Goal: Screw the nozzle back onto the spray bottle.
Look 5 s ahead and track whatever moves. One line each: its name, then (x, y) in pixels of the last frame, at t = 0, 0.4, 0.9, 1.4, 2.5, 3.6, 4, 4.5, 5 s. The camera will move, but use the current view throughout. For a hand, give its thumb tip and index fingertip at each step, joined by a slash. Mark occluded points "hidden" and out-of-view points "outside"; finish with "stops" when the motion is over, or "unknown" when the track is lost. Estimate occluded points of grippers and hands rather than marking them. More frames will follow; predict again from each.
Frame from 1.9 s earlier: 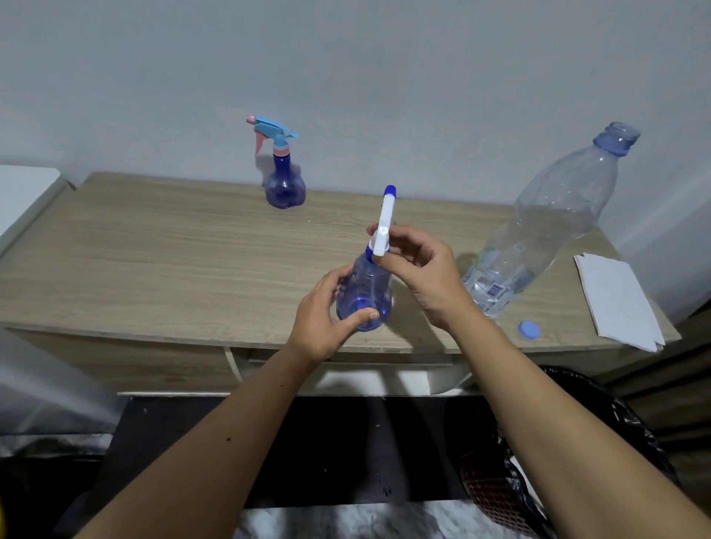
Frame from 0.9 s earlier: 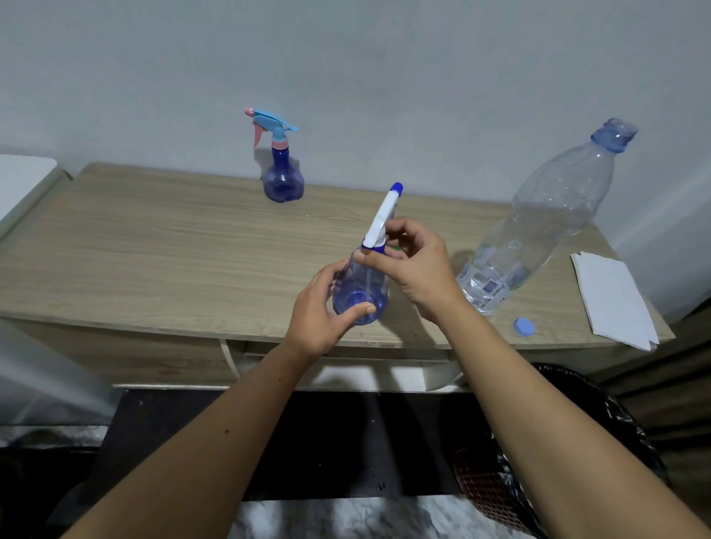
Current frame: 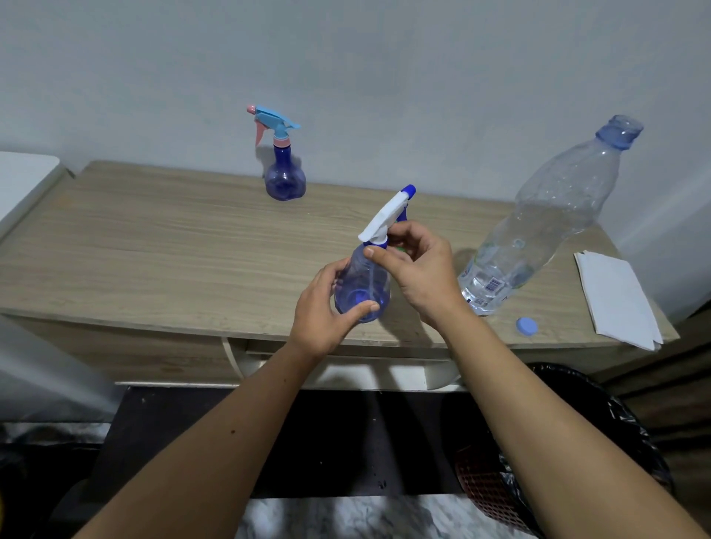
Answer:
tall translucent blue spray bottle: (362, 283) (362, 283) (356, 289) (357, 304) (383, 349) (356, 289) (353, 245) (345, 239) (342, 187)
white and blue spray nozzle: (384, 218) (384, 216) (386, 218) (375, 210) (341, 253) (351, 187) (357, 162) (348, 177) (345, 130)
left hand: (377, 302)/(352, 265) (378, 302)/(350, 258) (282, 289)/(252, 254) (263, 290)/(231, 254) (263, 291)/(232, 255) (352, 315)/(339, 267) (354, 281)/(345, 236) (352, 271)/(332, 232) (351, 214)/(333, 179)
right hand: (370, 257)/(380, 239) (370, 256)/(383, 233) (339, 250)/(412, 211) (356, 219)/(351, 218) (318, 255)/(328, 271) (337, 190)/(342, 202) (353, 168)/(352, 170) (348, 203)/(353, 185) (346, 151)/(351, 138)

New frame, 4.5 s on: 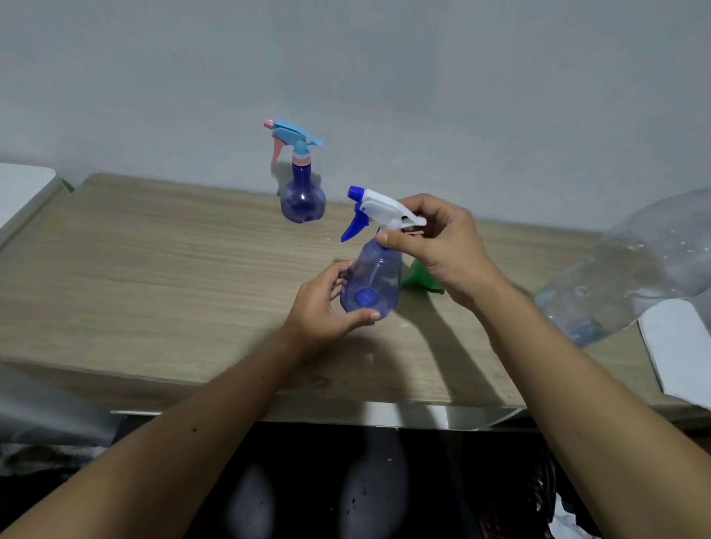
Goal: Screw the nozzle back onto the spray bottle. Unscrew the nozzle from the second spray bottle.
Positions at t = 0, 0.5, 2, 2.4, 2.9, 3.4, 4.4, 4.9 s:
tall translucent blue spray bottle: (373, 278) (369, 212) (373, 191) stops
white and blue spray nozzle: (383, 211) (377, 150) (377, 125) stops
round dark blue spray bottle: (302, 199) (302, 199) (302, 199) (295, 198) (302, 215) (366, 310) (381, 339) (380, 337)
light blue and pink spray nozzle: (293, 137) (293, 137) (293, 137) (291, 138) (298, 152) (369, 245) (401, 293) (407, 297)
left hand: (380, 316)/(357, 265) (378, 243)/(357, 202) (314, 220)/(275, 178) (310, 219)/(286, 182) (316, 237)/(288, 195) (379, 343)/(359, 285) (397, 372)/(370, 313) (396, 374)/(371, 311)
right hand: (382, 241)/(389, 219) (377, 174)/(383, 159) (302, 181)/(319, 158) (296, 165)/(306, 153) (301, 177)/(312, 167) (368, 279)/(380, 261) (400, 314)/(406, 291) (399, 313)/(409, 293)

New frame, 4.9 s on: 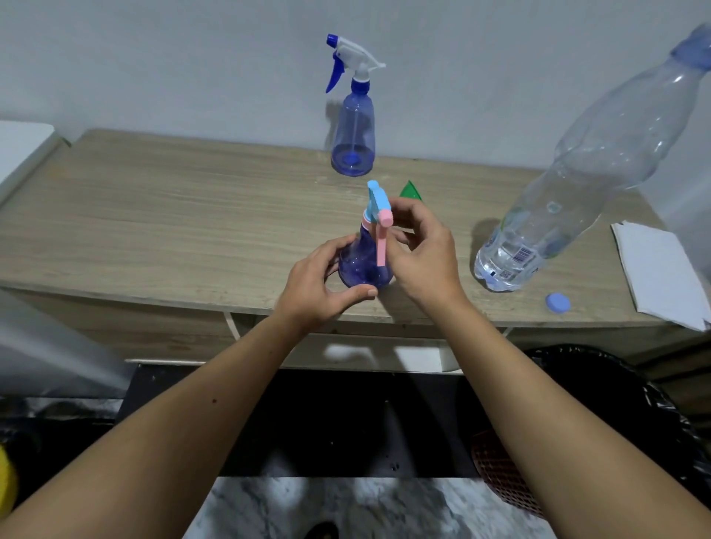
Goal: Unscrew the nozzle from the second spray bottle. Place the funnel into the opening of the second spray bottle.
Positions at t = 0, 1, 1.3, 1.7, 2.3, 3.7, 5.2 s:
light blue and pink spray nozzle: (379, 207) (379, 206) (375, 208) (406, 172) (459, 126) (421, 253) (419, 253)
green plastic funnel: (411, 192) (411, 192) (411, 192) (411, 192) (411, 192) (411, 192) (404, 179)
right hand: (375, 228)/(384, 210) (366, 225)/(382, 200) (362, 233)/(379, 206) (387, 196)/(402, 180) (447, 161)/(469, 145) (419, 259)/(444, 260) (431, 196)/(427, 183)

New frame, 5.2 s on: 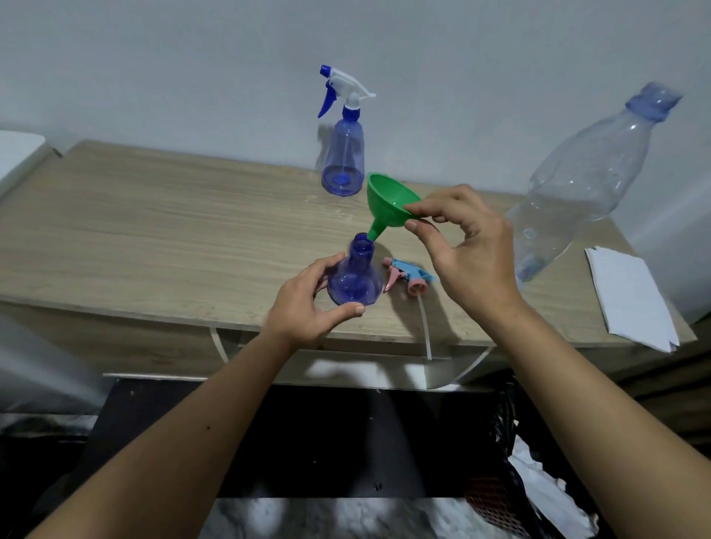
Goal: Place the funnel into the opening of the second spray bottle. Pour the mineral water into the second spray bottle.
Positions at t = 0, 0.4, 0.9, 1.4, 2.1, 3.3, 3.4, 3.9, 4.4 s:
green plastic funnel: (390, 203) (375, 215) (369, 221) stops
large clear mineral water bottle: (574, 191) (574, 191) (574, 191) (574, 191) (574, 191) (530, 172) (498, 168) (491, 199) (509, 206)
right hand: (414, 221)/(411, 209) (397, 232)/(391, 220) (393, 244)/(383, 236) (399, 241)/(394, 225) (498, 232)/(575, 226) (494, 234)/(544, 163) (487, 236)/(518, 160) (497, 236)/(492, 168) (520, 237)/(501, 173)

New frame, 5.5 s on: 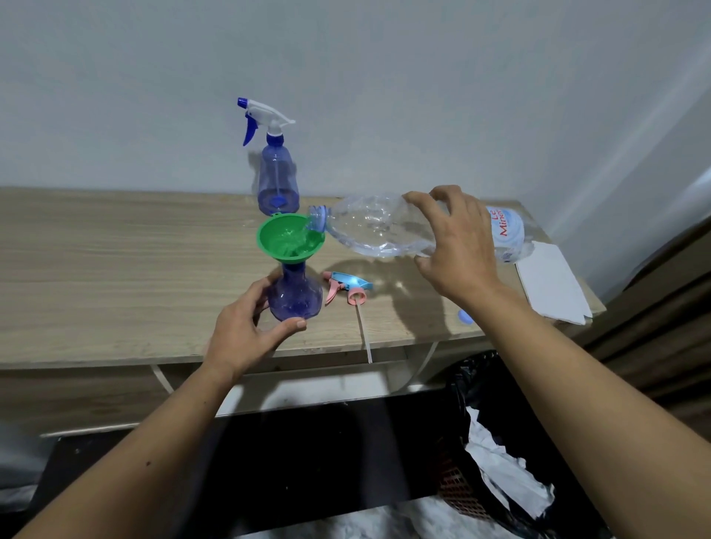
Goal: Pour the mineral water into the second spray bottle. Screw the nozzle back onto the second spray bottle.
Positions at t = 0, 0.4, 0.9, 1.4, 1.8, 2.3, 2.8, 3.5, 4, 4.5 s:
green plastic funnel: (291, 238) (291, 238) (291, 238) (291, 238) (291, 238) (291, 238) (289, 235) (299, 225) (313, 220) (326, 232)
large clear mineral water bottle: (417, 227) (408, 210) (418, 187) (433, 188) (430, 187) stops
right hand: (427, 257)/(413, 199) (404, 256)/(417, 199) (392, 223)/(425, 180) (393, 220)/(437, 184) (382, 225)/(434, 191) (390, 234)/(447, 206) (302, 262)/(302, 254) (315, 243)/(312, 236) (329, 238)/(329, 227) (343, 243)/(341, 232)

